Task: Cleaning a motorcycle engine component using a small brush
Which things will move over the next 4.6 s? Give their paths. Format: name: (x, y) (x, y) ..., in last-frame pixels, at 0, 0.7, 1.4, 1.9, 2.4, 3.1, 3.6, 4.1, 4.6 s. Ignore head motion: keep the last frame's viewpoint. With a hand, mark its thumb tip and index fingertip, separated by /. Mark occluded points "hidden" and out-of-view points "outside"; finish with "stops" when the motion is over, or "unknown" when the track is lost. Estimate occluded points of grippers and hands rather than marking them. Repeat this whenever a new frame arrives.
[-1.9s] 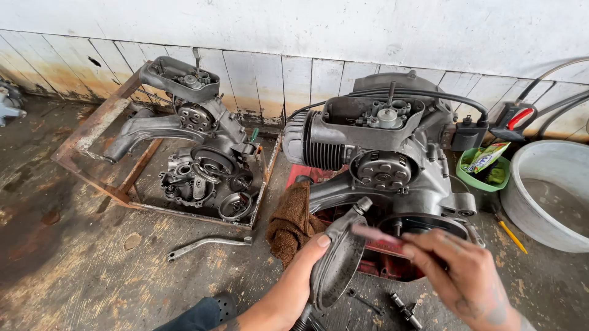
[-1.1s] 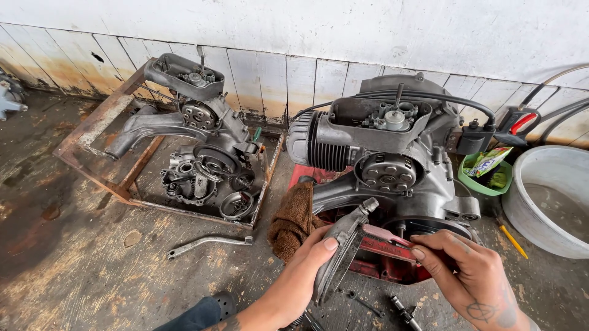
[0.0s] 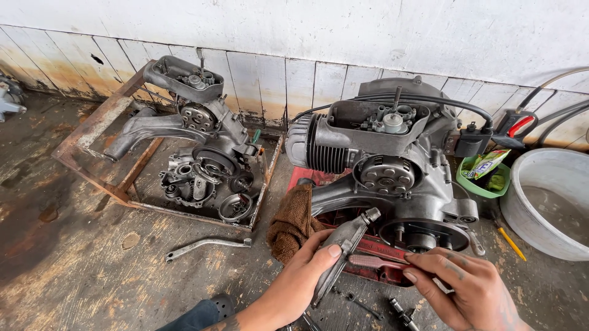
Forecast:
round metal clutch cover: (339, 254) (346, 273) (350, 285) (350, 287) (341, 286) (338, 285) (347, 290) (341, 295) (350, 294)
pink and red toothbrush: (387, 265) (401, 243) (406, 246) (399, 254) (401, 246) (395, 254) (377, 282) (399, 265) (386, 291)
left hand: (332, 249)/(343, 236) (327, 245)/(358, 251) (334, 252)/(357, 266) (340, 258)/(367, 268) (333, 255)/(355, 271) (335, 256)/(358, 273) (345, 271)/(353, 287) (344, 266)/(352, 288) (356, 277)/(354, 294)
right hand: (416, 279)/(412, 261) (408, 249)/(402, 247) (412, 249)/(408, 244) (407, 258)/(403, 245) (413, 249)/(421, 244) (410, 258)/(416, 245) (387, 289)/(393, 278) (418, 270)/(420, 256) (399, 300)/(405, 289)

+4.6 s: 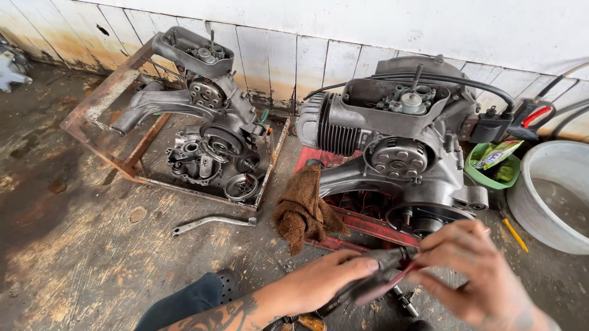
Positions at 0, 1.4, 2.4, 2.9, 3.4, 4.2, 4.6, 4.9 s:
round metal clutch cover: (361, 279) (367, 260) (356, 255) (360, 245) (356, 243) (357, 239) stops
pink and red toothbrush: (398, 278) (440, 238) (405, 244) (427, 215) (414, 221) (431, 220) (433, 228) (434, 230)
left hand: (369, 262)/(363, 279) (364, 237)/(378, 250) (355, 231)/(366, 249) (345, 213)/(369, 224) (346, 214)/(373, 225) (350, 224)/(364, 215) (357, 242)/(364, 212) (356, 240)/(364, 210)
right hand: (411, 287)/(418, 276) (453, 242)/(461, 233) (414, 249)/(421, 239) (437, 229)/(435, 215) (428, 242)/(417, 220) (441, 239)/(428, 223) (442, 244)/(433, 230) (444, 246)/(436, 233)

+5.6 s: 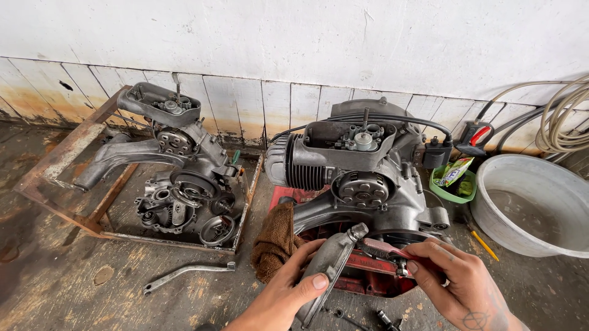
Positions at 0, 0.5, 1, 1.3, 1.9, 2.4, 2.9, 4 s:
pink and red toothbrush: (400, 253) (409, 243) (396, 245) (392, 245) (377, 248) (386, 238) (390, 238) (379, 244)
left hand: (323, 276)/(331, 243) (301, 252)/(334, 240) (283, 242)/(323, 236) (286, 240)/(326, 232) (296, 246)/(335, 242) (277, 237)/(321, 227) (289, 246)/(330, 243) (280, 243)/(326, 235)
right hand: (413, 267)/(405, 258) (418, 258)/(409, 251) (407, 259)/(393, 242) (405, 261)/(391, 243) (392, 262)/(378, 244) (399, 253)/(387, 233) (394, 250)/(387, 233) (391, 255)/(377, 240)

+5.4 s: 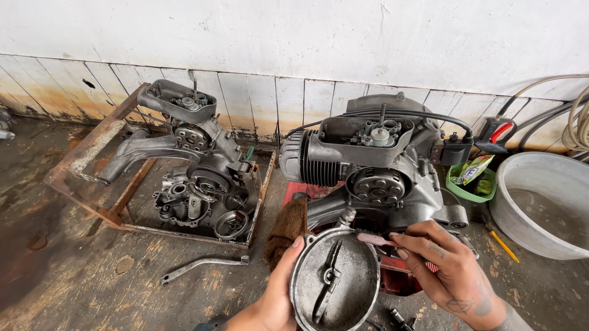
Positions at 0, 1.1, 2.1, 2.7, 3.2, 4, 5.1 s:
round metal clutch cover: (335, 280) (323, 268) (343, 279) (347, 285) (348, 292) (284, 285) hidden
pink and red toothbrush: (392, 244) (417, 238) (400, 238) (385, 246) (380, 249) (377, 244) (335, 330)
left hand: (299, 238)/(340, 236) (284, 236)/(329, 230) (311, 249)/(345, 250) (323, 248)/(356, 249) (329, 250)/(361, 255) (247, 252)/(291, 254) unknown
right hand: (407, 256)/(393, 240) (424, 252)/(414, 238) (378, 249)/(380, 252) (379, 259)/(380, 254) (379, 267)/(380, 260) (380, 255)/(380, 268) outside

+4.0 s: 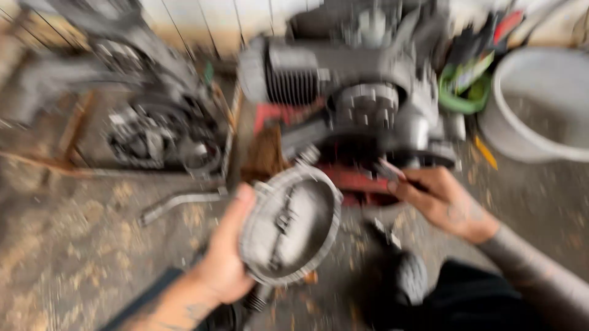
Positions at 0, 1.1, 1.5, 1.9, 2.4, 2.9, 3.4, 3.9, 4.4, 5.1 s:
round metal clutch cover: (289, 225) hidden hidden (143, 293) (203, 275) (326, 279) (420, 315) (443, 318) (425, 304) (372, 275)
pink and red toothbrush: (399, 177) (336, 254) (361, 298) stops
orange-handled flat screwdriver: (308, 277) (308, 277) (308, 277) (306, 289) (353, 279) (418, 278) (468, 281) (481, 292) (511, 292) outside
right hand: (397, 189)/(395, 202) (343, 263)/(341, 257) (311, 293)/(309, 284) (313, 296)/(311, 285) (364, 299)/(356, 279) (419, 292)/(411, 262) (463, 285)/(443, 259) (472, 298)/(455, 285) (487, 281)/(473, 255) (470, 279)/(474, 262)

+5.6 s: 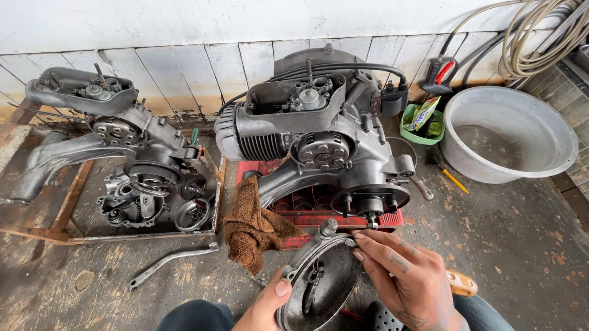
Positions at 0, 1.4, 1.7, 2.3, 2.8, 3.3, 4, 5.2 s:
round metal clutch cover: (319, 282) (317, 289) (317, 291) (324, 294) (323, 288) (324, 287) (331, 291) (282, 265)
orange-handled flat screwdriver: (447, 279) (446, 280) (447, 283) (453, 279) (402, 282) (429, 263) (391, 262) (398, 257)
left hand: (304, 305)/(300, 269) (283, 292)/(307, 262) (285, 301)/(314, 253) (283, 297)/(301, 268) (295, 294)/(325, 252) (312, 295)/(330, 254) (317, 290)/(337, 259) (211, 267)/(260, 234)
right hand: (363, 256)/(358, 239) (362, 262)/(355, 244) (359, 266)/(358, 247) (368, 262)/(367, 244) (361, 266)/(357, 252) (366, 261)/(360, 247) (372, 266)/(370, 254) (400, 242)/(390, 234)

